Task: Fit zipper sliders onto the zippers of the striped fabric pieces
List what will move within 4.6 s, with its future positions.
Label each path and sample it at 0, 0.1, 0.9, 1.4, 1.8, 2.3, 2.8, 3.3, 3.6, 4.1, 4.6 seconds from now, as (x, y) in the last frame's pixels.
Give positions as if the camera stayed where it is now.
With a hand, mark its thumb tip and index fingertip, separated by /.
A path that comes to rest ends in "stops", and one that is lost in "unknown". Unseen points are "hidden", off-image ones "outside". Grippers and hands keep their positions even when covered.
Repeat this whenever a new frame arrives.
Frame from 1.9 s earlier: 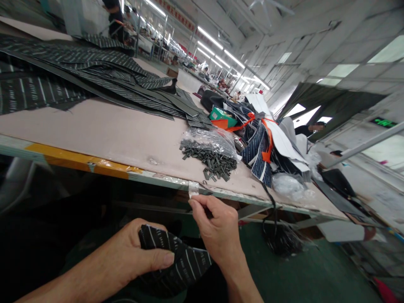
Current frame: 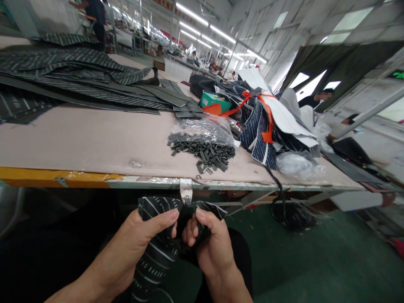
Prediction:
left hand: (181, 210)/(169, 234) (181, 211)/(169, 235) (185, 209)/(175, 230) (186, 209)/(175, 230) (186, 208)/(177, 228) (186, 208)/(176, 230) (185, 208)/(176, 228) (188, 207)/(180, 227) (187, 208)/(178, 229) (187, 208)/(181, 227) (188, 207)/(185, 224)
right hand: (197, 209)/(194, 237) (196, 209)/(194, 236) (195, 209)/(189, 234) (195, 208)/(192, 236) (195, 207)/(193, 233) (196, 207)/(194, 232) (198, 203)/(195, 228) (195, 208)/(191, 234) (194, 211)/(191, 235) (194, 208)/(192, 231) (193, 203)/(190, 226)

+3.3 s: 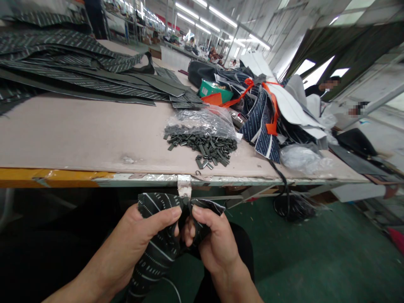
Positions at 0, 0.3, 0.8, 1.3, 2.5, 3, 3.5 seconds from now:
dark striped fabric piece with zipper: (168, 238) (168, 239) (168, 238) (170, 237) (181, 218) hidden hidden
left hand: (186, 207)/(178, 228) (185, 208)/(176, 231) (186, 207)/(179, 229) (187, 207)/(183, 225) (184, 179)/(180, 188) unknown
right hand: (194, 208)/(191, 235) (194, 211)/(191, 237) (193, 207)/(192, 232) (192, 202)/(189, 227) (196, 177)/(194, 177) unknown

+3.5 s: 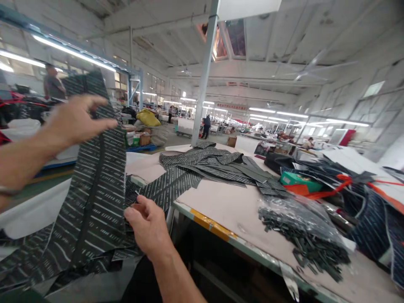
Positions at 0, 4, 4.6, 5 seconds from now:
right hand: (123, 215)/(128, 201) (290, 291)/(290, 278) outside outside

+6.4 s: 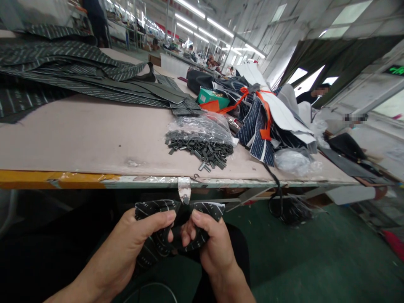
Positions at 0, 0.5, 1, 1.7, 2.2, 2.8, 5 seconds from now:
dark striped fabric piece with zipper: (165, 236) (166, 232) (166, 231) (169, 228) (173, 226) (180, 223) (144, 236)
left hand: (180, 211)/(170, 236) (180, 211)/(173, 235) (183, 210)/(176, 233) (185, 206)/(177, 230) (189, 206)/(183, 220) (182, 201)/(182, 209) (153, 282)/(160, 274)
right hand: (193, 211)/(192, 238) (190, 210)/(190, 233) (191, 208)/(191, 232) (191, 206)/(191, 229) (190, 204)/(188, 224) (191, 217)/(187, 214) (144, 254)/(120, 246)

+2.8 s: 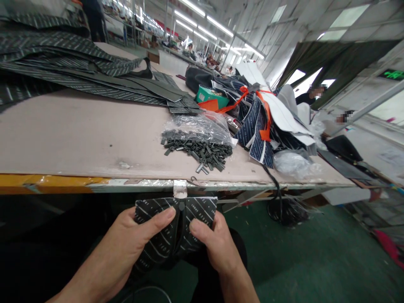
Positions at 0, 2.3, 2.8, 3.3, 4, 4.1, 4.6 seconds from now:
dark striped fabric piece with zipper: (175, 231) (131, 253) (141, 260) (148, 264) (153, 302) (155, 301) (159, 287)
small dark zipper slider: hidden hidden hidden (163, 165) (178, 209) (178, 207) (179, 205)
left hand: (177, 207)/(178, 214) outside/(150, 294) unknown
right hand: (187, 224)/(183, 220) (129, 277)/(99, 269) (169, 151)/(163, 154) (171, 168)/(167, 168) (180, 221)/(178, 218) (178, 217)/(177, 215) (191, 201)/(186, 198)

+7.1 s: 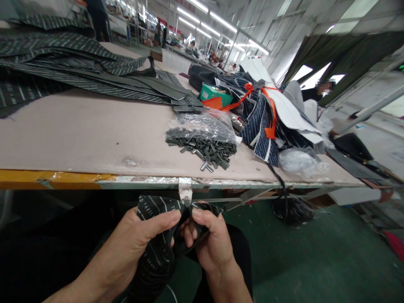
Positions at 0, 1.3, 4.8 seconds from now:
dark striped fabric piece with zipper: (165, 241) (180, 226) hidden
left hand: (188, 214)/(181, 233) (174, 227)/(177, 230) unknown
right hand: (193, 212)/(196, 229) (189, 249)/(185, 236) unknown

